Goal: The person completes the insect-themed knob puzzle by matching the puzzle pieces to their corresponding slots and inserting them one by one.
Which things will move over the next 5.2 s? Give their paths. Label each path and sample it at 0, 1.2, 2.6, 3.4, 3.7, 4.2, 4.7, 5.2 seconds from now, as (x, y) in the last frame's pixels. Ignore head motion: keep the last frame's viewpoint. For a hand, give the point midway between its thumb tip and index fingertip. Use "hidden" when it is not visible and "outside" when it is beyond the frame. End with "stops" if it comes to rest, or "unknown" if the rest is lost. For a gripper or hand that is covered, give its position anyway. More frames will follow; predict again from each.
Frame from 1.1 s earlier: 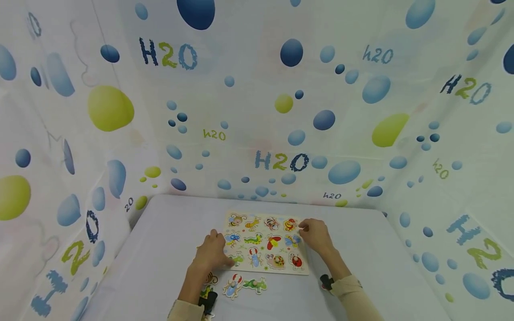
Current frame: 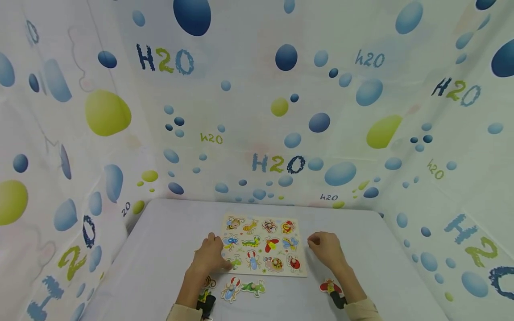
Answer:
red-winged firefly puzzle piece: (330, 287) (330, 287) (329, 286) (324, 275) (321, 272) (317, 268) (314, 265) (309, 261)
right hand: (302, 241) (315, 258) (324, 285) (319, 275) (316, 272) (314, 267) (310, 264) (304, 259)

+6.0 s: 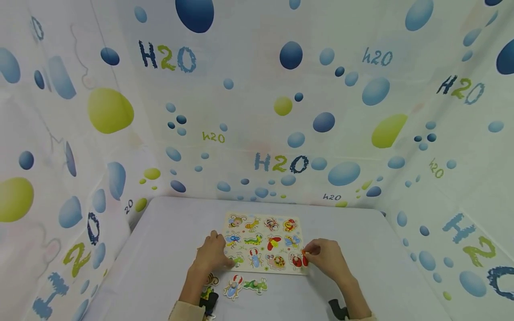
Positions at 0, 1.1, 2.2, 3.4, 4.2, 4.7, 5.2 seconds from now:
red-winged firefly puzzle piece: (304, 258) (296, 253) (286, 248) (279, 245) (275, 244) (273, 243) (271, 242)
right hand: (299, 254) (290, 249) (280, 245) (273, 243) (269, 242) (267, 240) (266, 240)

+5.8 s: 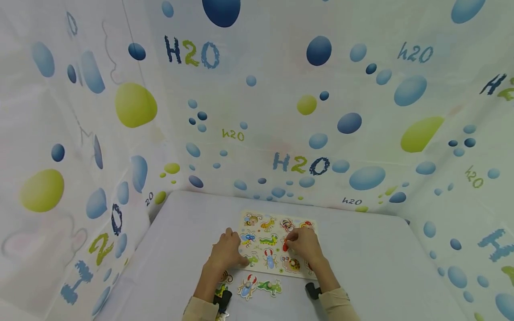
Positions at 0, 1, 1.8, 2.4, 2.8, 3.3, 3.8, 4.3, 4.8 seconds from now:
green grasshopper puzzle piece: (270, 287) (270, 287) (270, 287) (272, 289) (272, 289) (272, 283) (266, 270) (248, 259) (248, 259)
left hand: (238, 254) (239, 253) (269, 288) (265, 289) (265, 287) (266, 280) (260, 270) (242, 257) (242, 258)
right hand: (280, 242) (286, 238) (309, 252) (309, 263) stops

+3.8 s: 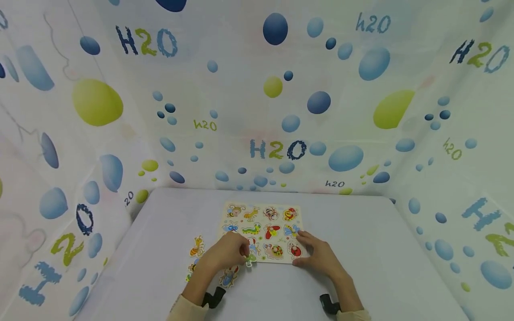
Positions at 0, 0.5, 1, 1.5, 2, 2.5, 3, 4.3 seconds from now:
green grasshopper puzzle piece: (250, 259) (231, 250) (232, 250) (233, 250) (233, 250) (233, 251) (233, 250) hidden
left hand: (239, 259) (221, 248) (222, 249) (222, 250) (222, 250) (225, 250) (224, 250) (228, 270)

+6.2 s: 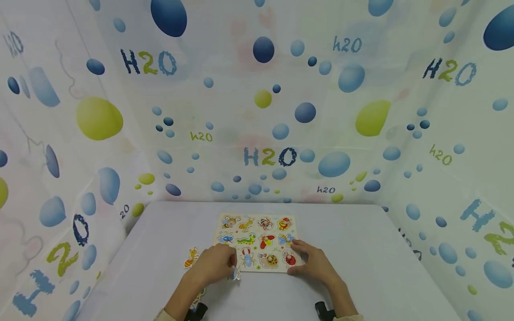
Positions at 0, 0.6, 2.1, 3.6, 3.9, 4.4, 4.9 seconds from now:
blue stag beetle puzzle piece: (236, 272) (240, 262) (248, 258) stops
left hand: (227, 268) (233, 260) (241, 255) (241, 256) (238, 256) (215, 252) (188, 256)

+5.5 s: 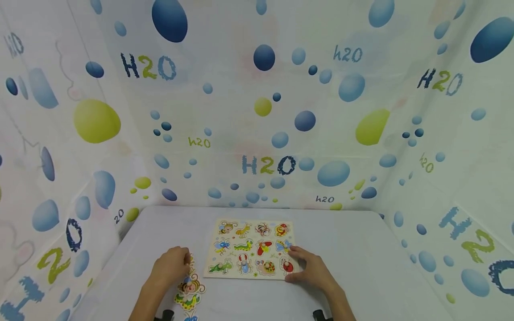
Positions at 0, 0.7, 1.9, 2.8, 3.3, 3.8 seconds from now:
yellow-orange ant puzzle piece: (190, 265) (189, 263) (198, 254) (206, 248) (210, 246) (212, 245)
left hand: (182, 266) (180, 264) (190, 255) (198, 251) (201, 248) (204, 247)

